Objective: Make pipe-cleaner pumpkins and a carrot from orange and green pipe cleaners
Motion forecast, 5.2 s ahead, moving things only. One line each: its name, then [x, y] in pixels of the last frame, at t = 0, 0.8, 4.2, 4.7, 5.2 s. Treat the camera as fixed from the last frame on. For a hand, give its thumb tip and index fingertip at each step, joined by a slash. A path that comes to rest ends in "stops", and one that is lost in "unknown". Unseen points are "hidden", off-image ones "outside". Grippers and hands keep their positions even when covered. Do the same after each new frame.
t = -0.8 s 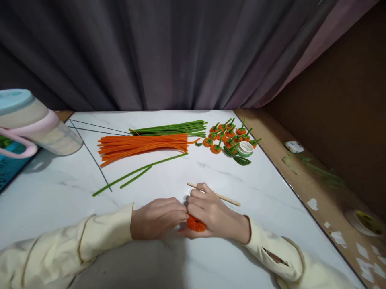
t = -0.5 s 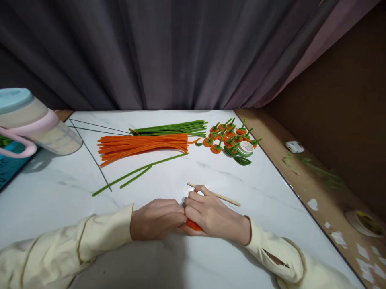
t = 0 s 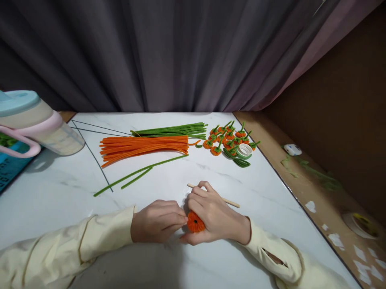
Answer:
orange pipe-cleaner pumpkin with green stem: [195, 222] [190, 227] [141, 270] outside outside
left hand: [183, 223]/[188, 226] [182, 223]/[186, 230] [124, 277]/outside outside outside

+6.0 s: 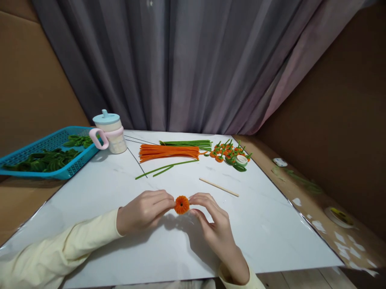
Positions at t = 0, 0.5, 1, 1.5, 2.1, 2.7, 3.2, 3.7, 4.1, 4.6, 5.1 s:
orange pipe-cleaner pumpkin with green stem: [182, 205] [180, 205] [179, 207] [181, 206] [184, 206] [183, 209] [181, 215] [183, 212] stops
left hand: [170, 206]/[179, 209] [167, 205]/[177, 208] [167, 207]/[177, 210] [170, 207]/[178, 210] [173, 207]/[180, 207] [170, 206]/[180, 211] [174, 211]/[177, 216] [174, 209]/[180, 214] stops
right hand: [195, 208]/[188, 206] [193, 209]/[186, 209] [195, 210]/[184, 214] [199, 211]/[185, 215] [202, 210]/[191, 213] [200, 214]/[187, 218] [199, 219]/[186, 222] [201, 218]/[187, 220] [205, 218]/[190, 220] stops

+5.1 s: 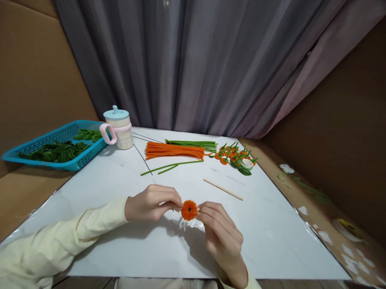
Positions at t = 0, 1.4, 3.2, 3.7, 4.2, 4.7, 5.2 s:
orange pipe-cleaner pumpkin with green stem: [189, 210] [182, 194] [232, 148] [230, 149] hidden hidden hidden
left hand: [179, 205]/[183, 211] [187, 186]/[188, 193] unknown
right hand: [207, 217]/[194, 218] [187, 212]/[188, 212] [230, 151]/[232, 149] [229, 148]/[234, 150] [255, 195]/[256, 206] [241, 219]/[235, 225] [241, 217]/[235, 221]

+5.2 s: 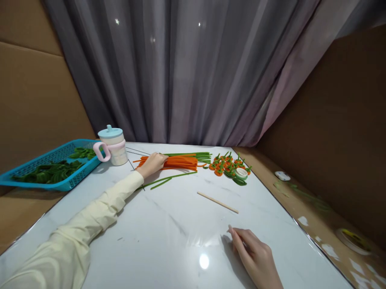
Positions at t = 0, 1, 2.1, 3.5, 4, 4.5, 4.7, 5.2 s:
orange pipe cleaner: hidden hidden hidden [217, 250] [192, 234] [177, 244] [171, 249] [159, 263]
orange pipe cleaner: hidden hidden hidden [217, 247] [194, 230] [187, 215] [181, 218] [195, 224]
pair of orange pipe cleaners: [166, 157] [168, 155] [171, 153] [156, 202] stops
left hand: [163, 160]/[166, 163] [172, 157]/[168, 163] [167, 157]/[168, 157] [183, 249]/[191, 247] [161, 236]/[177, 229] [148, 213]/[162, 210] [156, 219]/[172, 208] [208, 232]/[207, 240]
right hand: [233, 233]/[229, 238] [233, 231]/[229, 235] [234, 231]/[229, 234] [223, 261]/[215, 229] [220, 226]/[208, 228] [216, 222]/[209, 229] [210, 222]/[202, 230] [201, 227]/[192, 225]

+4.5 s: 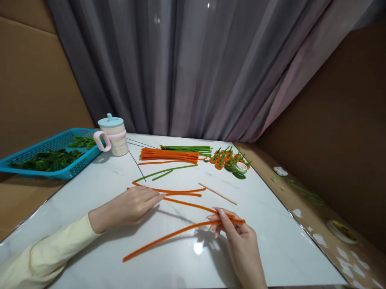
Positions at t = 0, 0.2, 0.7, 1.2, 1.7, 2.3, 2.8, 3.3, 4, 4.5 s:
orange pipe cleaner: [181, 231] [175, 235] [164, 247] [143, 235] [138, 225] [141, 226] [141, 228] stops
orange pipe cleaner: [190, 205] [185, 207] [198, 213] [218, 213] [237, 212] [185, 192] stops
left hand: [152, 203]/[166, 200] [160, 208]/[176, 198] [212, 221]/[211, 228] [186, 199]/[183, 209] [183, 192]/[181, 198] stops
right hand: [219, 211]/[211, 218] [213, 211]/[205, 219] [205, 216]/[195, 214] unknown

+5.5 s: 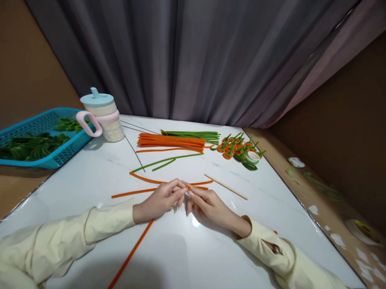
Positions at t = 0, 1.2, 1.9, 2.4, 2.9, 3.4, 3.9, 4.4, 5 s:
orange pipe cleaner: [191, 189] [186, 188] [192, 191] [204, 211] [210, 218] [210, 219] [211, 221] [213, 223] [214, 229]
left hand: [188, 188]/[185, 195] [186, 190]/[183, 198] [185, 187]/[184, 194] [186, 189]/[182, 196] [189, 194]/[185, 200] [189, 195]/[185, 201] [189, 197]/[184, 203] [189, 199]/[184, 206] [190, 205]/[185, 211]
right hand: [189, 193]/[181, 203] [192, 200]/[182, 181] [192, 194]/[182, 186] [191, 189]/[187, 190] [192, 189]/[190, 192] [192, 190]/[192, 195] [191, 196]/[192, 199] [191, 198]/[192, 201] [192, 205]/[191, 206]

